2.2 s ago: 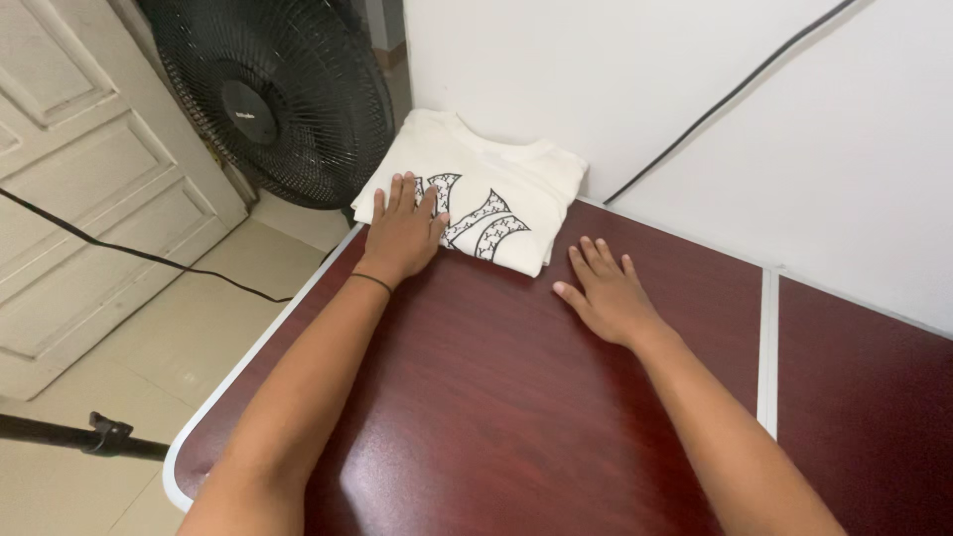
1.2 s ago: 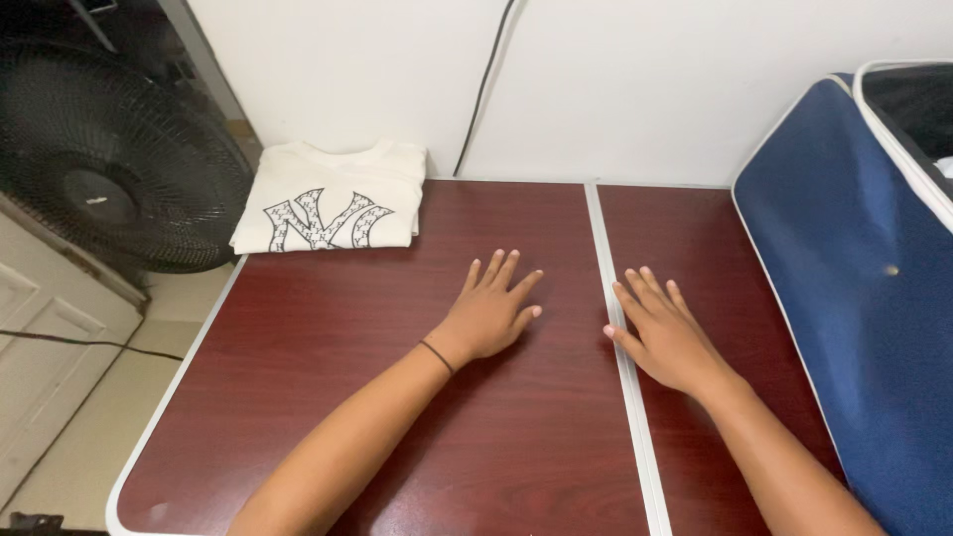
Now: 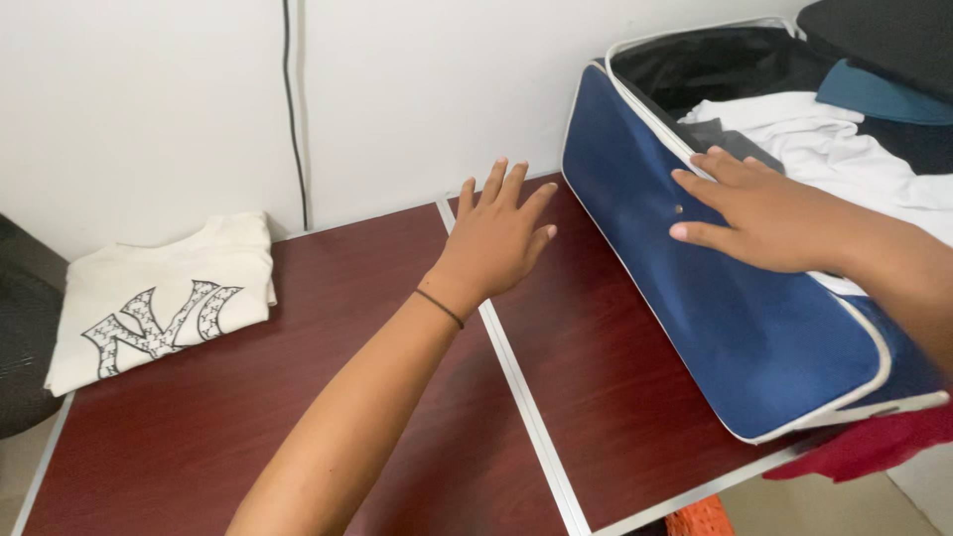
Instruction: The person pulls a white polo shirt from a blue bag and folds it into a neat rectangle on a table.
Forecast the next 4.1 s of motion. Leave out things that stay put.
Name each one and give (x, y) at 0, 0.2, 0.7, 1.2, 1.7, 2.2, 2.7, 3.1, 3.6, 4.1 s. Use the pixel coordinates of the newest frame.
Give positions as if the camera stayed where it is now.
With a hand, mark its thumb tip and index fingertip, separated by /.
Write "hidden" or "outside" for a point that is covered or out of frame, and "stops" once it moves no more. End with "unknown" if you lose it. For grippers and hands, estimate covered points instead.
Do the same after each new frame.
white polo shirt: (826, 152) (826, 152) (826, 152) (826, 152) (826, 152) (903, 138) (911, 119) (869, 130) (888, 98) (801, 48)
dark gray garment: (722, 141) (722, 141) (722, 141) (778, 167) (777, 168) (758, 178) (758, 178) (758, 178) hidden hidden
left hand: (550, 230)/(548, 184) (599, 223)/(600, 177) (714, 182)/(703, 158) (734, 170)/(727, 165) (763, 192)/(769, 149) (739, 178)/(747, 134) (776, 128)/(772, 106) (785, 89)/(771, 88) (756, 133)/(742, 110) (681, 53)/(681, 24)
right hand: (682, 233)/(682, 172) (706, 212)/(705, 166) (778, 217)/(775, 169) (814, 224)/(823, 156) (812, 204)/(828, 139) (829, 165)/(824, 136) (873, 111)/(898, 84) (792, 218)/(798, 157) (868, 109)/(854, 93) (769, 67)/(756, 25)

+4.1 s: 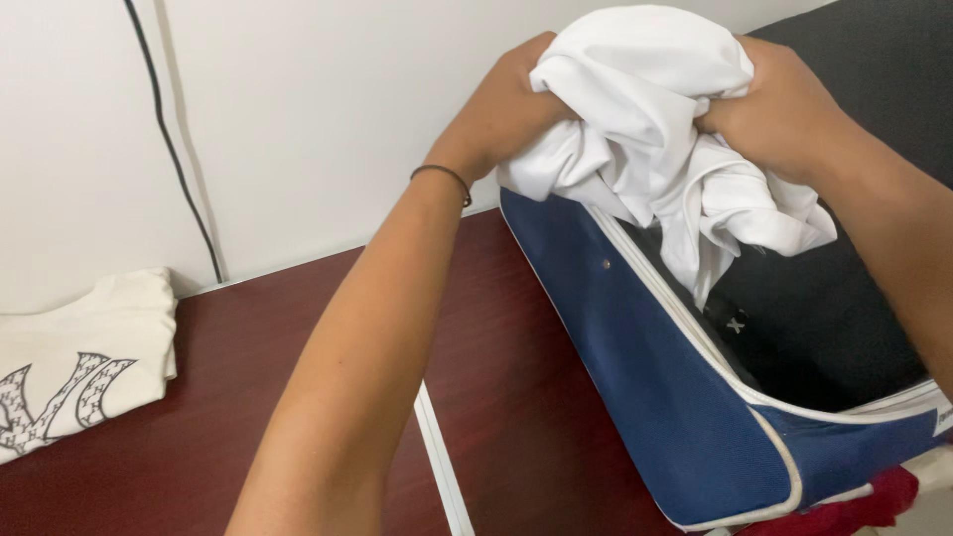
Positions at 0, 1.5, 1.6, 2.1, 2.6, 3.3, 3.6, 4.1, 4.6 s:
white polo shirt: (663, 134) (282, 427) (279, 434) (305, 457) (313, 458) (308, 430) (317, 426) (327, 435) (300, 440)
left hand: (588, 104)/(590, 70) (244, 402)/(267, 402) (244, 426)/(255, 426) (226, 410)/(207, 434) (301, 419)/(312, 420) (234, 343)/(214, 333) (222, 336)/(195, 342) (239, 408)/(235, 375) (153, 405)/(153, 396)
right hand: (690, 116)/(674, 71) (363, 354)/(371, 320) (369, 373)/(369, 330) (379, 355)/(391, 328) (345, 350)/(337, 326) (380, 308)/(384, 288) (408, 318)/(408, 295) (378, 325)/(368, 307) (355, 344)/(355, 314)

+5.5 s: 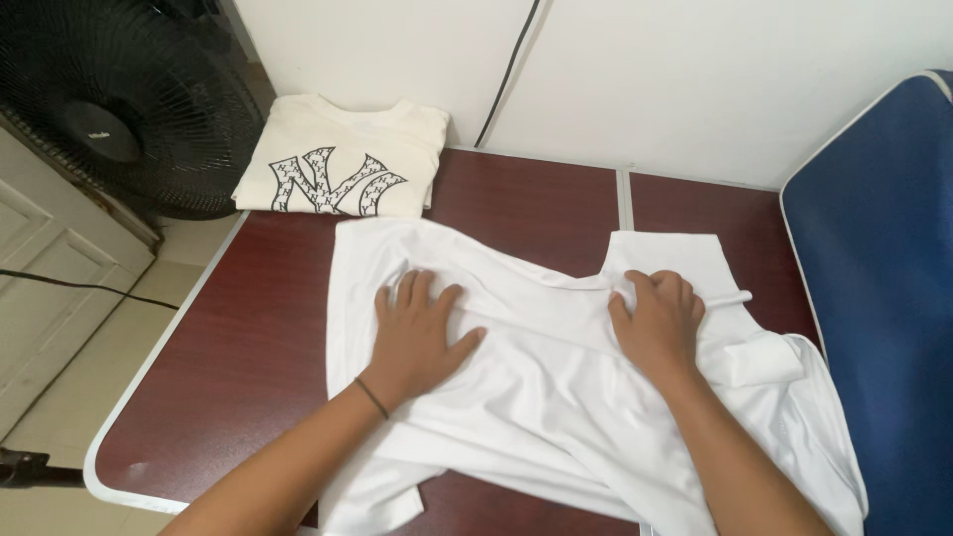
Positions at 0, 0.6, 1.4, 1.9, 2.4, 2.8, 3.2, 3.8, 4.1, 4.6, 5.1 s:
left hand: (481, 337)/(457, 293) (482, 245)/(456, 236) (473, 288)/(448, 263) (508, 271)/(483, 264) (423, 245)/(404, 242) (400, 246)/(369, 226) (470, 248)/(434, 230) (606, 277)/(603, 245) (625, 268)/(626, 239) (554, 256)/(557, 233) (535, 246)/(536, 227)
right hand: (614, 300)/(628, 280) (595, 251)/(607, 227) (619, 271)/(629, 249) (615, 260)/(620, 239) (635, 234)/(657, 211) (614, 239)/(634, 212) (637, 258)/(659, 247) (650, 255)/(656, 226) (669, 255)/(680, 246) (653, 256)/(671, 233) (607, 242)/(578, 220)

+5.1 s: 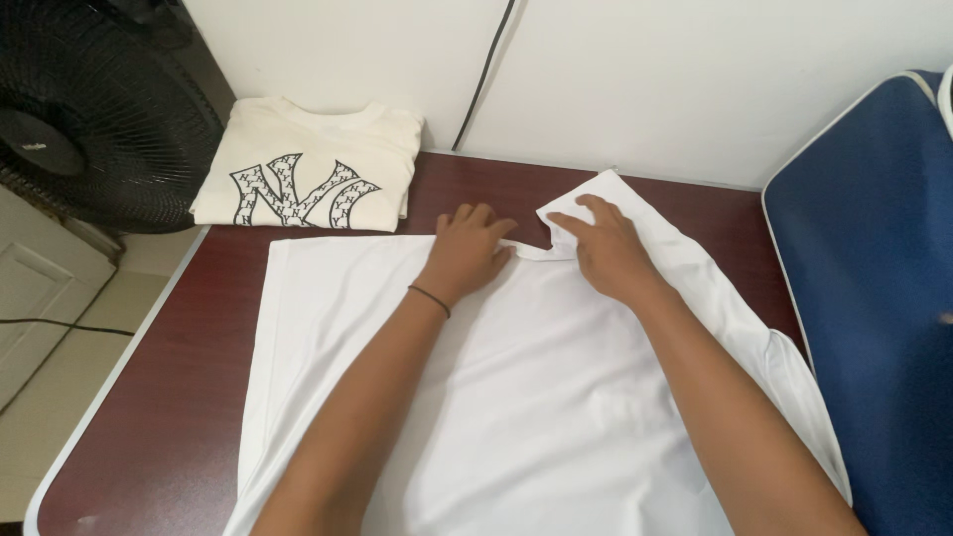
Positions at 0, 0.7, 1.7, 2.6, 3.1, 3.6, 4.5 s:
left hand: (509, 254)/(510, 233) (484, 231)/(489, 225) (497, 265)/(477, 233) (443, 256)/(415, 235) (562, 271)/(559, 239) (564, 271)/(562, 242) (579, 256)/(581, 246)
right hand: (586, 248)/(554, 224) (602, 212)/(623, 191) (582, 238)/(591, 211) (604, 229)/(607, 202) (628, 230)/(631, 193) (651, 224)/(652, 219) (654, 267)/(657, 279)

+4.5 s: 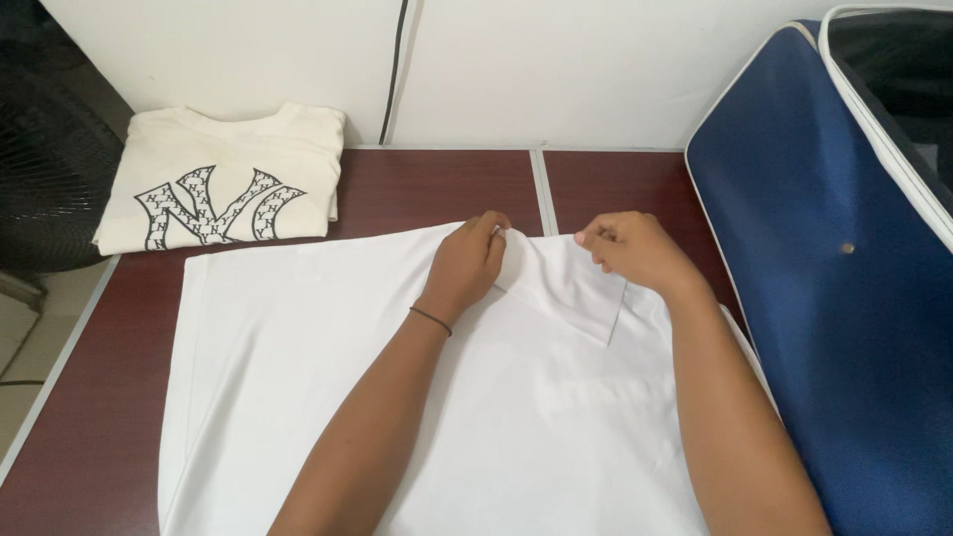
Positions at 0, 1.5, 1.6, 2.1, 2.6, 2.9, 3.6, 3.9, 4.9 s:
white polo shirt: (469, 395) (477, 390) (475, 391) (471, 392) (468, 391) (465, 395) (463, 400) (456, 397) (446, 369)
left hand: (505, 235)/(507, 226) (499, 231)/(495, 221) (508, 240)/(491, 223) (495, 230)/(492, 225) (511, 269)/(502, 230) (462, 275)/(445, 230) (355, 265)/(347, 261) (304, 257)/(300, 261) (210, 224)/(210, 213)
right hand: (576, 237)/(582, 248) (531, 278)/(564, 217) (525, 282)/(558, 220) (572, 248)/(569, 236) (545, 269)/(552, 244) (544, 271)/(552, 240) (498, 271)/(499, 230) (557, 261)/(549, 238) (552, 209)/(554, 201)

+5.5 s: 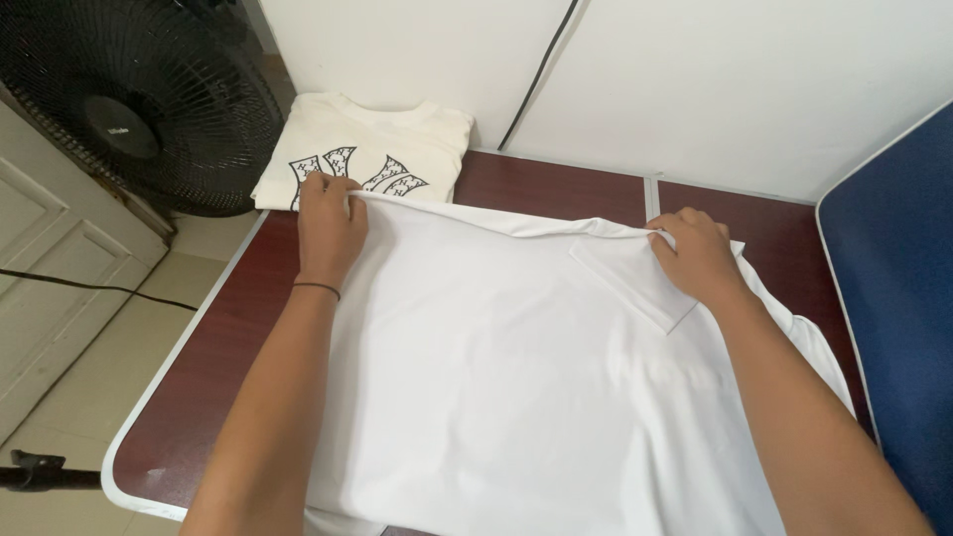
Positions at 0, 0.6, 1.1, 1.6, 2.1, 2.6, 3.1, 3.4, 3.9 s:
white polo shirt: (543, 375) (547, 405) (543, 408) (540, 390) (532, 385) (526, 391) (529, 392) stops
left hand: (354, 200)/(355, 194) (339, 280)/(338, 278) (317, 254)/(302, 256) (314, 285)/(314, 282) (307, 258)/(298, 253) (328, 243)/(323, 235) (331, 245)/(315, 225) (325, 266)/(293, 258) (329, 290)/(282, 255)
right hand: (653, 238)/(649, 230) (673, 302)/(671, 296) (575, 312)/(581, 300) (405, 327)/(397, 295) (396, 324)/(387, 298) stops

